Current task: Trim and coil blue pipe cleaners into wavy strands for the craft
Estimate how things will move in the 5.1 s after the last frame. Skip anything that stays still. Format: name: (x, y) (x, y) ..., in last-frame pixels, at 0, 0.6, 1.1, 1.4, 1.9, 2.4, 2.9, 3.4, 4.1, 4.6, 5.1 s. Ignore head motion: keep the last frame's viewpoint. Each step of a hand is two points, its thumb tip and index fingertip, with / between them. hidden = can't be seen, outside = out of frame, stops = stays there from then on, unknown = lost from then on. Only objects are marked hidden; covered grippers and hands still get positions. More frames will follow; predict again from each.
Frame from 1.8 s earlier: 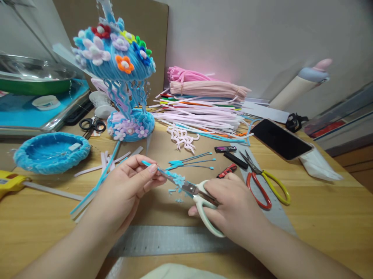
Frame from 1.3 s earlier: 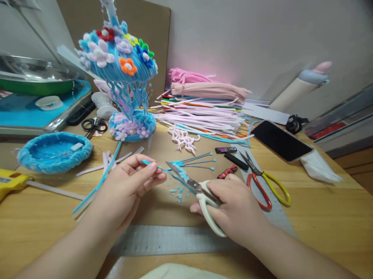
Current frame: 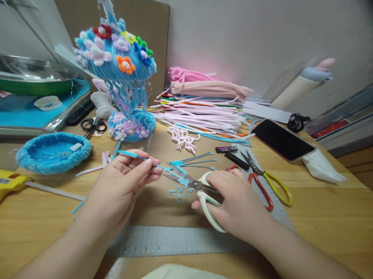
white-handled scissors: (199, 188) (197, 192) (198, 193) (197, 191) (197, 192) (197, 193) (197, 194) (203, 185) (213, 173) (223, 172) (216, 171)
blue pipe cleaner: (154, 164) (151, 164) (151, 163) (153, 165) (155, 167) (157, 169) (155, 167) (158, 170) (168, 180) (172, 208) (179, 212)
left hand: (156, 160)/(147, 156) (159, 161)/(149, 159) (153, 160)/(145, 157) (158, 162)/(150, 160) (161, 163)/(153, 161) (164, 165)/(155, 164) (160, 163)/(152, 162) (161, 165)/(154, 163) (178, 178)/(171, 179) (163, 173)/(188, 198) (191, 209)/(179, 214)
right hand: (194, 203)/(210, 196) (189, 208)/(207, 202) (188, 211)/(208, 207) (188, 209)/(204, 202) (187, 211)/(204, 205) (185, 215)/(204, 205) (186, 220)/(204, 210) (192, 203)/(209, 204) (196, 192)/(203, 191) (213, 200)/(215, 197) (206, 190)/(209, 187)

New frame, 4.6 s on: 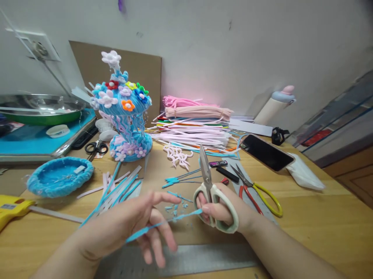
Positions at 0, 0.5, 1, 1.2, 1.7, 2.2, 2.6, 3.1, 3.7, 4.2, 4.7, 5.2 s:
white-handled scissors: (209, 187) (204, 186) (202, 191) (202, 192) (205, 190) (201, 193) (198, 198) (199, 200) (201, 200) (192, 204) stops
blue pipe cleaner: (166, 222) (173, 226) (166, 198) (162, 193) (165, 199) (161, 204) (150, 221) (147, 227) (148, 218) (143, 180) (147, 182) (144, 182)
left hand: (157, 190)/(180, 212) (183, 222)/(173, 229) (170, 197)/(167, 200) (161, 194)/(163, 196) (166, 197)/(166, 203) (171, 195)/(167, 199) (168, 204)/(164, 211) (170, 210)/(163, 220) (165, 208)/(164, 211) (158, 184)/(153, 183) (154, 181)/(148, 181) (154, 182)/(149, 181)
right hand: (200, 212)/(204, 211) (194, 204)/(200, 201) (195, 203)/(204, 203) (202, 200)/(208, 196) (198, 201)/(211, 203) (196, 205)/(204, 200) (198, 204)/(202, 195) (201, 203)/(204, 193) (203, 200)/(210, 200) (187, 214)/(203, 214) (186, 216)/(199, 207) (186, 216)/(201, 213)

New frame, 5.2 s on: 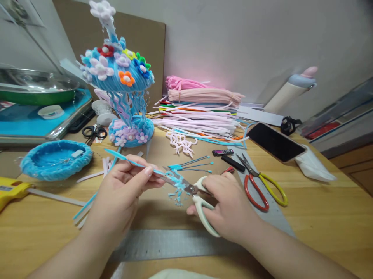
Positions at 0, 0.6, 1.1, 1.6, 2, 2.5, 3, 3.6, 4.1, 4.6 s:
white-handled scissors: (196, 191) (196, 192) (195, 191) (196, 193) (203, 184) (196, 190) (198, 190) (196, 188) (195, 189) (194, 191)
blue pipe cleaner: (146, 167) (145, 167) (152, 172) (149, 169) (143, 168) (141, 166) (138, 164) (141, 166) stops
left hand: (157, 167)/(151, 166) (155, 166)/(149, 166) (165, 170)/(154, 172) (159, 167)/(152, 169) (156, 166)/(148, 167) (152, 165)/(148, 167) (149, 162)/(146, 165) (151, 163)/(146, 167) (158, 167)/(153, 169) (157, 166)/(151, 167)
right hand: (190, 203)/(206, 201) (191, 203)/(207, 203) (191, 203)/(203, 198) (191, 205)/(207, 205) (193, 198)/(211, 199) (188, 203)/(204, 196) (193, 199)/(204, 195) (196, 195)/(205, 193) (191, 199)/(203, 194) (185, 208)/(204, 200)

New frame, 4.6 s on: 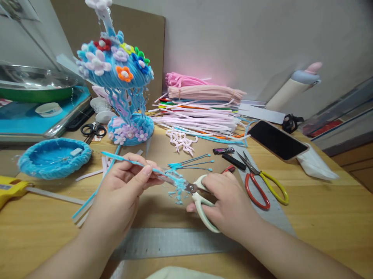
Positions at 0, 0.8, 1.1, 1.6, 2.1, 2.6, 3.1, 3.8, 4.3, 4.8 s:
white-handled scissors: (195, 190) (195, 189) (194, 190) (194, 190) (195, 190) (200, 184) (195, 189) stops
left hand: (156, 164)/(150, 166) (164, 169)/(154, 170) (163, 167)/(152, 169) (162, 168)/(151, 173) (159, 167)/(153, 172) (152, 162)/(151, 169) (150, 162)/(148, 170) (150, 163)/(149, 169) (148, 161)/(148, 166) (148, 159)/(144, 164)
right hand: (186, 207)/(204, 199) (186, 203)/(202, 195) (187, 203)/(204, 196) (192, 197)/(202, 194) (192, 198)/(205, 200) (193, 193)/(209, 196) (189, 201)/(203, 192) stops

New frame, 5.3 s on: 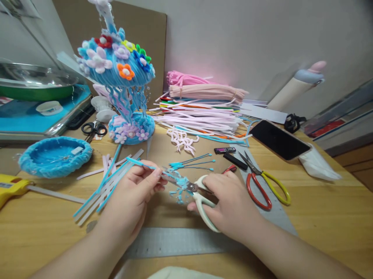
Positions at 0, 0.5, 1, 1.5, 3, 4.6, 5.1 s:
white-handled scissors: (195, 189) (195, 190) (197, 189) (208, 190) (219, 201) (260, 177) (261, 169)
blue pipe cleaner: (159, 171) (160, 173) (160, 172) (146, 168) (197, 216) (174, 192) (171, 188)
left hand: (165, 168)/(160, 170) (168, 170)/(163, 171) (166, 169)/(160, 170) (146, 160)/(147, 165) (194, 231)/(212, 201) (180, 187)/(173, 188) (178, 185)/(172, 185)
right hand: (188, 204)/(204, 198) (188, 205)/(205, 200) (191, 202)/(208, 200) (217, 198)/(219, 190) (233, 216)/(237, 206) (262, 173)/(266, 175) (251, 166)/(252, 165)

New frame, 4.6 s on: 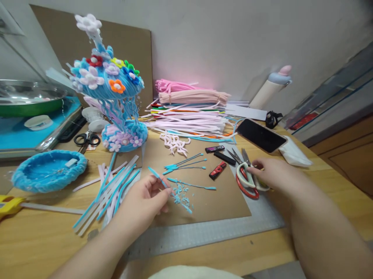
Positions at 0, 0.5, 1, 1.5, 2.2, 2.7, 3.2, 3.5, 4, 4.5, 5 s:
white-handled scissors: (249, 170) (248, 163) (252, 165) stops
blue pipe cleaner: (170, 191) (167, 188) (161, 183) (175, 191) (210, 164) (218, 158) (220, 155) (213, 164) (222, 158) (222, 156) (224, 154)
trimmed blue pipe cleaner: (192, 185) (192, 185) (190, 187) (188, 181) (209, 162) (220, 156) (225, 154) (218, 162) (226, 156) (228, 154) (229, 152)
pile of blue fluff clippings: (182, 195) (182, 195) (182, 195) (182, 195) (182, 194) (186, 195) (189, 196) (194, 193) stops
left hand: (175, 186)/(169, 188) (173, 184)/(168, 185) (168, 181)/(162, 184) (181, 188)/(175, 190) (175, 191)/(177, 179) (199, 209)/(196, 182) (190, 202)/(183, 177) (189, 215)/(177, 182) (195, 176)/(195, 168) (190, 165)/(189, 167) (193, 166)/(191, 168)
right hand: (248, 166)/(252, 168) (238, 161)/(239, 160) (200, 184)/(199, 189) (195, 186)/(190, 184) (209, 167)/(210, 168) (216, 159)/(217, 160) (219, 156)/(220, 157) (214, 165)/(215, 166) (221, 157)/(224, 160) stops

